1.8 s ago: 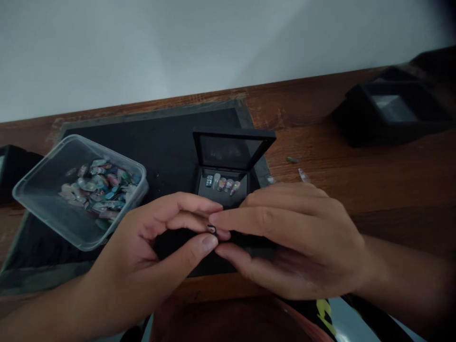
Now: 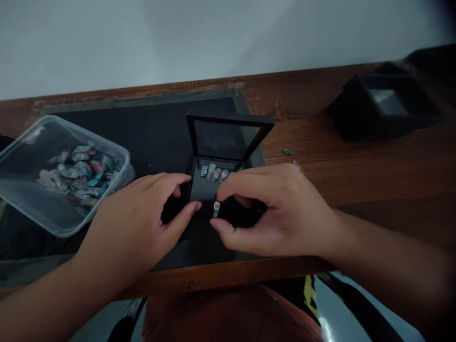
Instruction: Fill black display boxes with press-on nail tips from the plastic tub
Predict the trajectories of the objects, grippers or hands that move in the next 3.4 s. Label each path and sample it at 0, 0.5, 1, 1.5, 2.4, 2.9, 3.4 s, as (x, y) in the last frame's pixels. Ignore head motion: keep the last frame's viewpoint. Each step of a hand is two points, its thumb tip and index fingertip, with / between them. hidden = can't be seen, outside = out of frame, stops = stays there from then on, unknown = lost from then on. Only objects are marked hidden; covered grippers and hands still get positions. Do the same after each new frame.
teal and white patterned nail tip: (216, 209) (209, 200) (210, 209) (214, 209) (215, 211) (215, 213) (214, 216)
left hand: (191, 202)/(187, 182) (197, 203)/(199, 193) (75, 177)/(67, 166) (74, 173)/(75, 180) (93, 173)/(92, 178) (95, 166)/(84, 179) (90, 161)/(94, 166)
right hand: (217, 216)/(223, 208) (211, 206)/(217, 200) (213, 211)/(218, 208) (220, 210)/(217, 207) (220, 214)/(217, 205) unknown

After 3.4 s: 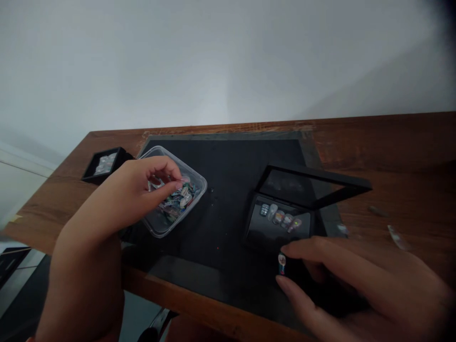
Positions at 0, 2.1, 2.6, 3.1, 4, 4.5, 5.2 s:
teal and white patterned nail tip: (281, 263) hidden (283, 266) (281, 264) (227, 230) (156, 169) hidden
pink nail tip: hidden (184, 182) (183, 188) (171, 177) (150, 158) (127, 142) (128, 142)
left hand: (180, 181)/(179, 184) (185, 171)/(179, 183) (187, 175)/(180, 184) (182, 169)/(176, 180) (146, 146)/(138, 135) (122, 134)/(110, 116) (118, 131)/(108, 116)

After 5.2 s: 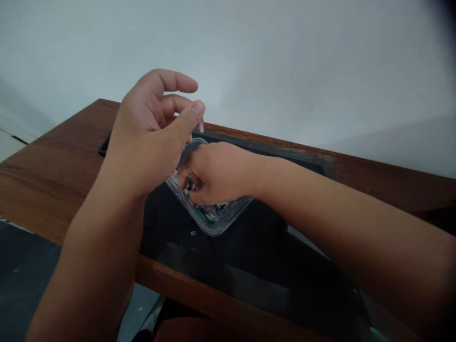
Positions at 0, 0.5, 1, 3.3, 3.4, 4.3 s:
pink nail tip: (202, 125) (209, 132) (213, 138) (283, 223) (286, 228) (306, 257)
pink nail tip: hidden hidden hidden (388, 274) (387, 271) (350, 254)
left hand: (196, 111)/(198, 92) (204, 117)/(209, 109) (213, 129)/(215, 120) (280, 196)/(276, 189) unknown
right hand: (195, 191)/(185, 190) (200, 201)/(191, 201) (205, 197)/(202, 203) (392, 291)/(414, 302) (396, 289)/(408, 296) (363, 264)/(364, 269)

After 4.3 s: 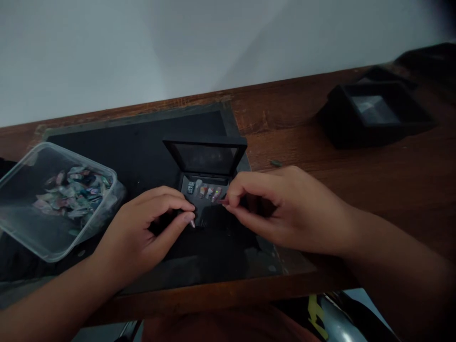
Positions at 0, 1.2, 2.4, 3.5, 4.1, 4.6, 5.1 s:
pink nail tip: (192, 222) hidden (185, 219) (181, 211) (181, 211) (181, 213) (180, 209)
pink nail tip: (224, 201) (195, 242) hidden (197, 227) (195, 237) (194, 248) (197, 234)
left hand: (189, 213)/(194, 211) (179, 207)/(184, 211) (181, 207)/(193, 197) (182, 218)/(188, 202) (182, 219)/(188, 203) (185, 221)/(189, 203) (182, 218)/(184, 202)
right hand: (235, 205)/(234, 210) (204, 255)/(205, 250) (202, 242)/(199, 239) (213, 223)/(209, 225) (204, 247)/(206, 237) (202, 243)/(203, 244) (206, 228)/(198, 229)

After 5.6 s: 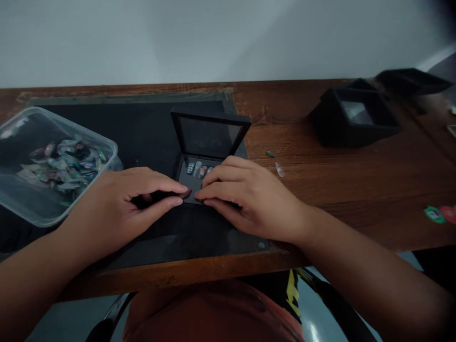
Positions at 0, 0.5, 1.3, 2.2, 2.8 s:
pink nail tip: (186, 194) (191, 197) (192, 189) stops
right hand: (207, 197)/(196, 199) (211, 192)/(203, 194) (205, 196)/(198, 194) (199, 190)/(197, 196) (208, 204)/(200, 207)

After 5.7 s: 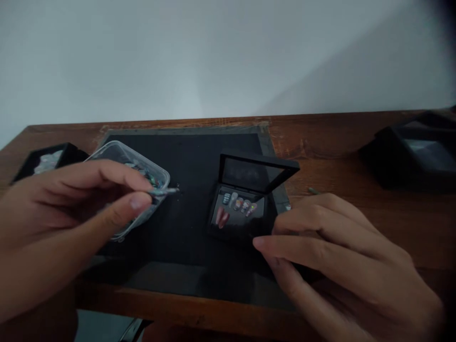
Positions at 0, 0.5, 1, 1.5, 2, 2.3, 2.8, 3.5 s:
glossy dark blue nail tip: hidden (233, 254) (239, 247) (235, 244) (239, 256) (237, 255) stops
right hand: (271, 245)/(254, 245) (237, 255)/(238, 249) (247, 251)/(252, 259) (242, 247)/(247, 256) (239, 257)/(230, 248) (242, 258)/(233, 258) (243, 256)/(235, 263) (243, 259)/(241, 251)

